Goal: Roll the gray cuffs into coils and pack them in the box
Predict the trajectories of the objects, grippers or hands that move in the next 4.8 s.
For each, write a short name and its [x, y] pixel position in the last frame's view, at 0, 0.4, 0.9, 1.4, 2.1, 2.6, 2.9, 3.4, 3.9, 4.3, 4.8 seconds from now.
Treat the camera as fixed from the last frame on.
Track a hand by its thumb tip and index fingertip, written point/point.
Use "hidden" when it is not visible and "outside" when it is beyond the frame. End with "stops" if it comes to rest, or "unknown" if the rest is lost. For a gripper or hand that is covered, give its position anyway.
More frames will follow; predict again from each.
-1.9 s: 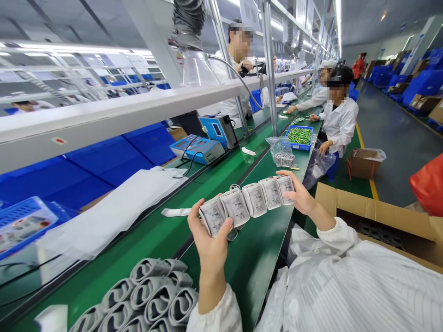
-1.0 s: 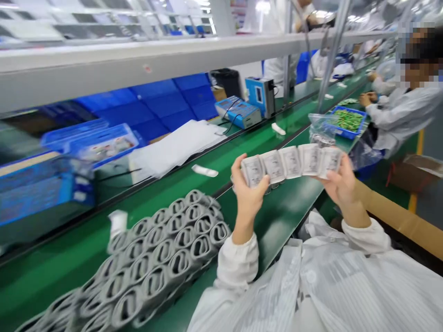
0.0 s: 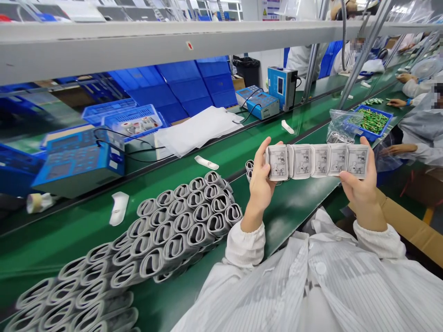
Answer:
row of five rolled gray cuffs: [318, 161] [318, 161] [315, 162] [314, 164] [314, 166] [307, 167] [306, 168] [305, 167] [302, 167] stops
left hand: [268, 161]/[269, 138] [277, 168]/[267, 137] [287, 170]/[266, 140] [284, 169]/[262, 140] [285, 169]/[269, 144] [280, 164]/[263, 148] [275, 162]/[261, 148] [275, 162]/[262, 148] [277, 162]/[260, 148] stops
right hand: [337, 172]/[362, 140] [338, 172]/[361, 140] [339, 176]/[362, 141] [338, 180]/[362, 142] [339, 183]/[366, 144] [336, 182]/[352, 146] [336, 182]/[348, 147] [335, 181]/[346, 146] [331, 185]/[346, 147] [323, 189]/[345, 147] [331, 191]/[343, 148]

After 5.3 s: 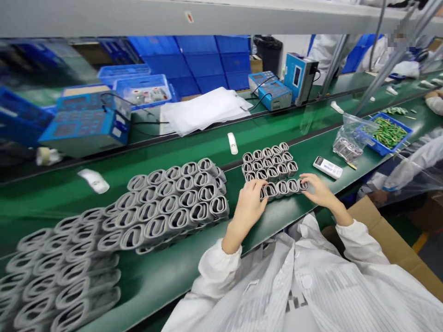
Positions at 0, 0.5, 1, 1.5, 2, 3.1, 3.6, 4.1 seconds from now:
row of five rolled gray cuffs: [282, 188] [270, 185] [285, 211] [195, 193] [148, 208] [165, 212] [169, 208] [153, 214]
batch of rolled gray cuffs: [269, 163] [265, 167] [276, 184] [211, 161] [148, 178] [166, 183] [168, 183] [157, 184]
left hand: [267, 198]/[268, 189] [277, 200]/[257, 191] [271, 195]/[253, 184] [233, 195]/[174, 189] [169, 193]/[122, 224] [68, 196]/[103, 176] [57, 247]/[113, 211] [1, 284]/[46, 236]
right hand: [301, 194]/[303, 185] [264, 164]/[266, 150] [288, 169]/[285, 157] [231, 130]/[216, 117] [140, 152]/[109, 152] unknown

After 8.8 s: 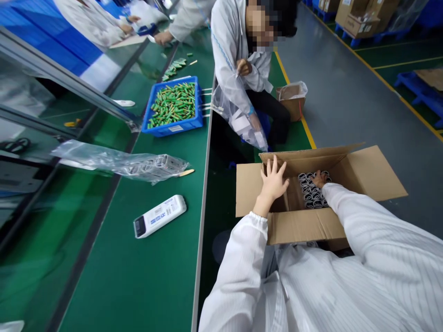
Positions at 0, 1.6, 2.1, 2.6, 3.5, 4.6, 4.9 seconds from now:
batch of rolled gray cuffs: [314, 189] hidden [295, 183] hidden outside outside outside
white handheld device: [160, 217] [160, 217] [160, 217] [149, 217] [128, 218] hidden hidden
open cardboard box: [315, 196] [299, 195] [287, 226] outside stops
left hand: [287, 180]/[285, 163] [271, 207]/[269, 191] [275, 204]/[262, 190] unknown

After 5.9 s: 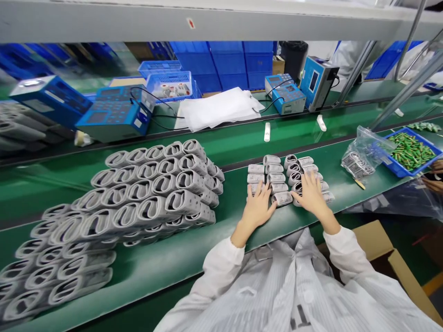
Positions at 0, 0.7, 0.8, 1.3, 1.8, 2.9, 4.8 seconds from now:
batch of rolled gray cuffs: [285, 180] [283, 185] [282, 185] [270, 194] [272, 192] [270, 224] [270, 224]
row of five rolled gray cuffs: hidden hidden hidden [268, 167] [269, 162] [295, 180] [282, 175]
left hand: [276, 201]/[274, 187] [281, 208]/[285, 198] [291, 217]/[292, 202] [306, 229]/[310, 217] [250, 167]/[246, 163] [243, 203]/[236, 169] [246, 181]/[234, 159]
right hand: [296, 190]/[301, 175] [300, 169]/[305, 163] [289, 168]/[294, 159] [266, 171]/[262, 158] [286, 160]/[286, 158] [321, 181]/[341, 156] [306, 184]/[326, 155]

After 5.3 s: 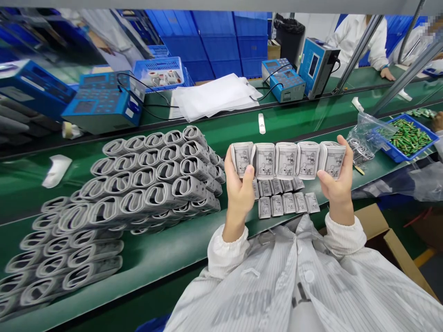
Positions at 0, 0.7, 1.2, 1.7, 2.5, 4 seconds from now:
row of five rolled gray cuffs: [287, 160] [287, 162] [284, 161] [267, 149] stops
row of five rolled gray cuffs: [272, 168] [272, 168] [272, 168] [272, 168] [284, 167] [285, 169]
left hand: [250, 167]/[233, 145] [248, 169]/[233, 145] [248, 165]/[233, 144] [249, 161]/[242, 153] [228, 171]/[231, 155] [259, 174]/[233, 149]

